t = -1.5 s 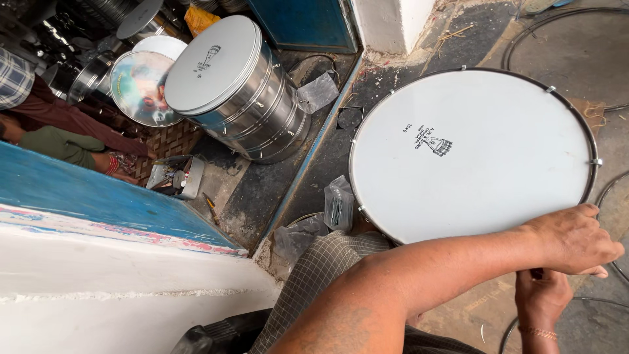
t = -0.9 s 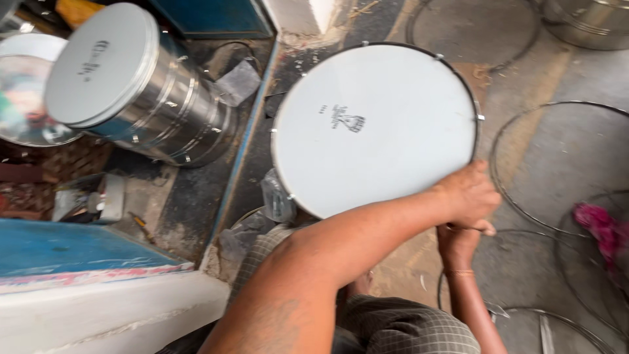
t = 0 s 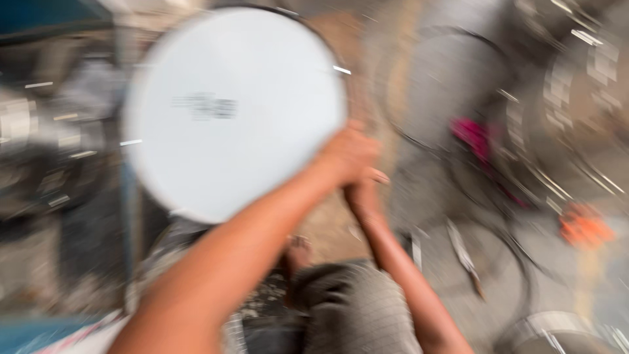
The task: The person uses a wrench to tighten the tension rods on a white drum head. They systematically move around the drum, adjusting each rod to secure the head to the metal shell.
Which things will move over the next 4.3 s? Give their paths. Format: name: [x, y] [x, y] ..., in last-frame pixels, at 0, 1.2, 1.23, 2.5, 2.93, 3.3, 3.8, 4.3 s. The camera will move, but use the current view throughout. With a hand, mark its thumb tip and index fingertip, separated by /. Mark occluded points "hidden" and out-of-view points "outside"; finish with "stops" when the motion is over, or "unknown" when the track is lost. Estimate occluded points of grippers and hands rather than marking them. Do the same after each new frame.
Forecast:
small silver open-ended wrench: hidden hidden hidden [260, 263] [294, 239] [316, 221] [329, 208] [341, 197]
left hand: [382, 187]/[357, 158] [365, 209]/[355, 210] [352, 230]/[346, 229] [244, 250]/[249, 223] [259, 169]/[253, 159] [311, 191]/[294, 173] [315, 193]/[296, 182] [314, 194]/[295, 185]
right hand: [348, 176]/[346, 166] [443, 268]/[442, 256] [434, 274]/[434, 259] [273, 304]/[273, 280] [283, 252]/[295, 241] [308, 230]/[312, 227] [296, 197]/[298, 192] [345, 197]/[351, 202]

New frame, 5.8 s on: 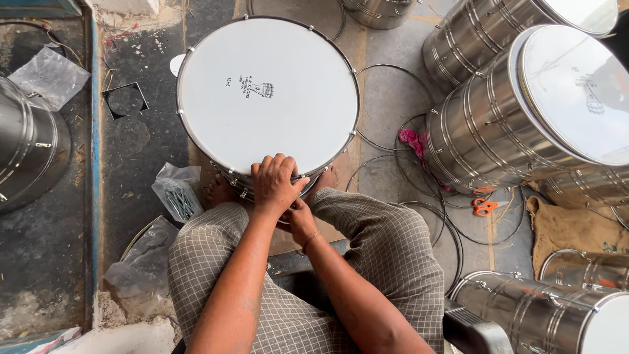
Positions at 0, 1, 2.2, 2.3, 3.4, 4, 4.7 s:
steel drum with white head and dark rim: [268, 101] [268, 101] [268, 101] [268, 101] [271, 117] stops
small silver open-ended wrench: [287, 218] [283, 218] hidden hidden hidden [295, 213] [283, 203]
left hand: [308, 180]/[292, 173] [306, 179]/[291, 172] [309, 180]/[294, 174] [309, 180]/[293, 174] [217, 156]/[215, 162] [295, 185]/[280, 173] [298, 186]/[284, 178]
right hand: [280, 206]/[280, 199] [283, 204]/[287, 202] [280, 192]/[279, 191] [279, 194]/[279, 192] [325, 166]/[324, 175] [294, 212]/[292, 212] [279, 205]/[276, 207]

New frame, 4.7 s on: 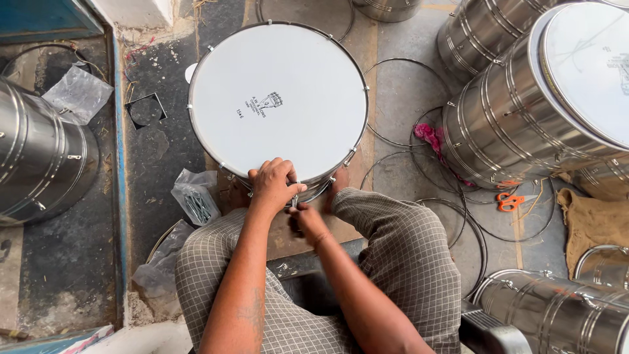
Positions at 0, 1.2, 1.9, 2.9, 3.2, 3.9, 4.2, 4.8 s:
small silver open-ended wrench: [294, 206] [288, 225] hidden hidden hidden [327, 203] stops
left hand: [305, 190]/[291, 182] [315, 195]/[298, 187] [323, 209]/[310, 196] [311, 199]/[297, 190] [319, 202]/[303, 188] [322, 196]/[311, 185] [331, 197]/[312, 185] [321, 197]/[306, 189]
right hand: [290, 209]/[288, 211] [282, 221]/[289, 219] [299, 220]/[295, 215] [287, 222]/[286, 223] [286, 217]/[281, 212] [326, 212]/[326, 213] [313, 232]/[312, 230] [292, 213]/[289, 210]

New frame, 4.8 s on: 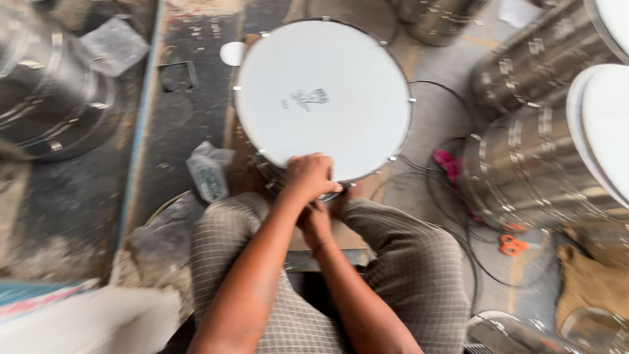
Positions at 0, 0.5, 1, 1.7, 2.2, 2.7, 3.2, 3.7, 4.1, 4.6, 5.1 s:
steel drum with white head and dark rim: [322, 107] [322, 107] [322, 107] [322, 107] [322, 107] [327, 112] [306, 100] [314, 104] stops
small silver open-ended wrench: [336, 199] [334, 199] [324, 212] [333, 202] [339, 194] [348, 184] [370, 151] [306, 206] [298, 207] [312, 202] [326, 196]
left hand: [340, 190]/[326, 178] [337, 191]/[327, 178] [342, 190]/[328, 174] [338, 186]/[322, 172] [340, 185]/[331, 170] [265, 122]/[242, 121] [271, 150]/[265, 152] [296, 167]/[286, 157] [323, 186]/[307, 169] [328, 184]/[310, 171] [326, 182]/[311, 170]
right hand: [304, 202]/[302, 198] [340, 203]/[341, 199] [319, 219]/[320, 217] [302, 198]/[295, 193] [338, 198]/[340, 195] [355, 179]/[351, 183] [369, 146]/[366, 151] [305, 204]/[305, 204] [295, 209]/[297, 207] [293, 194]/[293, 189] [323, 201]/[324, 203]

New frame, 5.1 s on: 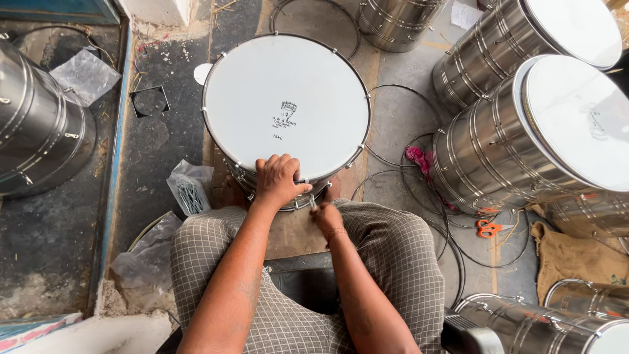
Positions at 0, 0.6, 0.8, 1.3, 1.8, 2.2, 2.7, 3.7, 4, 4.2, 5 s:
steel drum with white head and dark rim: [286, 116] [286, 116] [286, 116] [286, 116] [286, 116] [286, 116] [306, 127] [299, 115] stops
small silver open-ended wrench: [313, 205] [295, 205] [316, 200] [293, 203] [318, 201] [338, 200] [349, 183] [340, 161] [341, 163] [343, 162] [337, 165]
left hand: [310, 188]/[294, 179] [310, 187]/[293, 178] [311, 188]/[294, 178] [311, 185]/[294, 176] [316, 194]/[299, 178] [323, 180]/[308, 165] [245, 146]/[234, 153] [317, 191]/[308, 172] [317, 193]/[308, 176] [317, 179]/[309, 173] [313, 177]/[311, 173]
right hand: [311, 209]/[312, 211] [288, 206]/[288, 207] [312, 205]/[312, 206] [283, 208]/[286, 207] [300, 206]/[299, 209] [336, 191]/[332, 200] [337, 174]/[342, 178] [336, 157]/[330, 154] [336, 162]/[330, 156] [337, 160]/[332, 154] [331, 165]/[327, 160]

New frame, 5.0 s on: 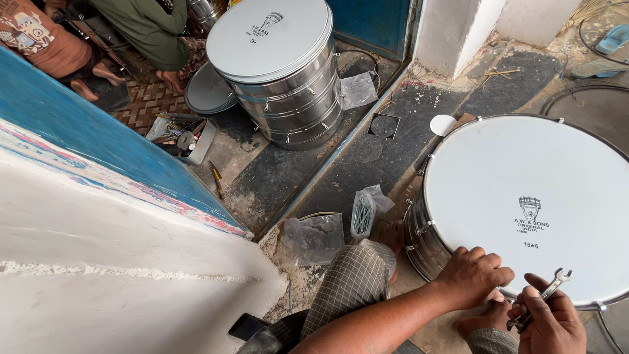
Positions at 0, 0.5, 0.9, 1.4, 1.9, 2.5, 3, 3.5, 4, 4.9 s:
small silver open-ended wrench: [542, 297] [542, 297] [540, 301] [541, 301] [537, 302] [531, 302] [529, 301] [528, 300] [525, 301] [509, 286]
left hand: [497, 286]/[498, 280] [496, 284]/[501, 277] [499, 293]/[497, 284] [499, 293]/[504, 284] [499, 292]/[500, 285] [501, 296]/[503, 284] [502, 297]/[510, 285] [505, 299]/[511, 286] [507, 302]/[512, 285] [478, 277]/[480, 256]
right hand: [533, 292]/[530, 282] [533, 293]/[529, 284] [531, 296]/[527, 285] [532, 297]/[530, 286] [531, 297]/[526, 286] [524, 297]/[519, 287] [520, 298]/[516, 289] [519, 297]/[515, 290] [515, 297]/[514, 291] [507, 293]/[523, 276]

